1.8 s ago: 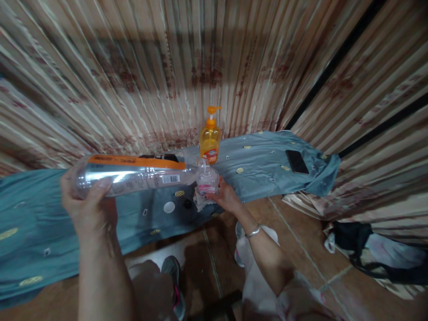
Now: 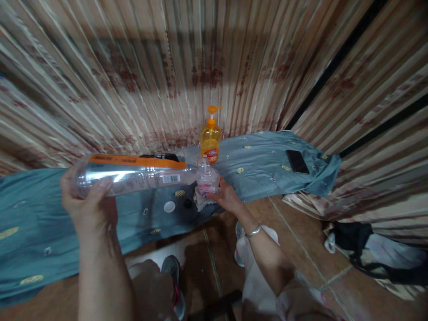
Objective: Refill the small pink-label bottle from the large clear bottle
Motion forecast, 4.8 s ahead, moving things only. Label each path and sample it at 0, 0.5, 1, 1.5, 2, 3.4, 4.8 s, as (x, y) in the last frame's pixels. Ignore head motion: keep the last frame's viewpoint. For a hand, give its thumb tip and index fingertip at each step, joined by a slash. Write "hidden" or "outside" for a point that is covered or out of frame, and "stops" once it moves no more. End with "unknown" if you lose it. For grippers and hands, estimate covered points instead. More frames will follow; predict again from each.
left hand: (116, 181)/(81, 164) (117, 181)/(84, 164) (116, 180)/(83, 164) (117, 180)/(87, 166) (118, 180)/(88, 165) (117, 177)/(105, 169) (116, 177)/(99, 166)

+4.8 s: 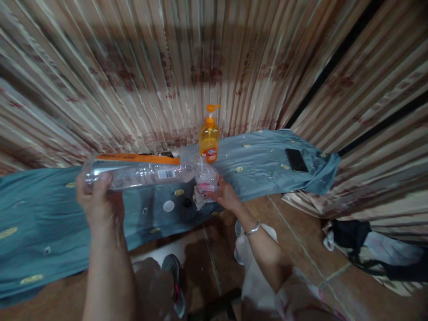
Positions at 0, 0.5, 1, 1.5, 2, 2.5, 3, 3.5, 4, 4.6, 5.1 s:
left hand: (116, 176)/(98, 165) (115, 173)/(109, 167) (119, 175)/(112, 167) (120, 175)/(111, 165) (120, 175)/(111, 164) (120, 174)/(112, 167) (120, 175)/(110, 172) (120, 175)/(109, 170) (121, 174)/(108, 166) stops

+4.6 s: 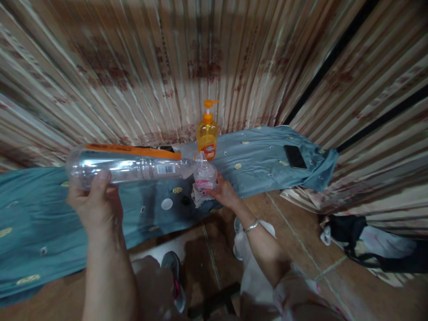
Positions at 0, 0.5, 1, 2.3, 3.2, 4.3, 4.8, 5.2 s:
left hand: (115, 172)/(103, 165) (116, 172)/(104, 163) (115, 172)/(100, 163) (109, 172)/(107, 164) (106, 171)/(101, 161) (108, 172)/(102, 164) stops

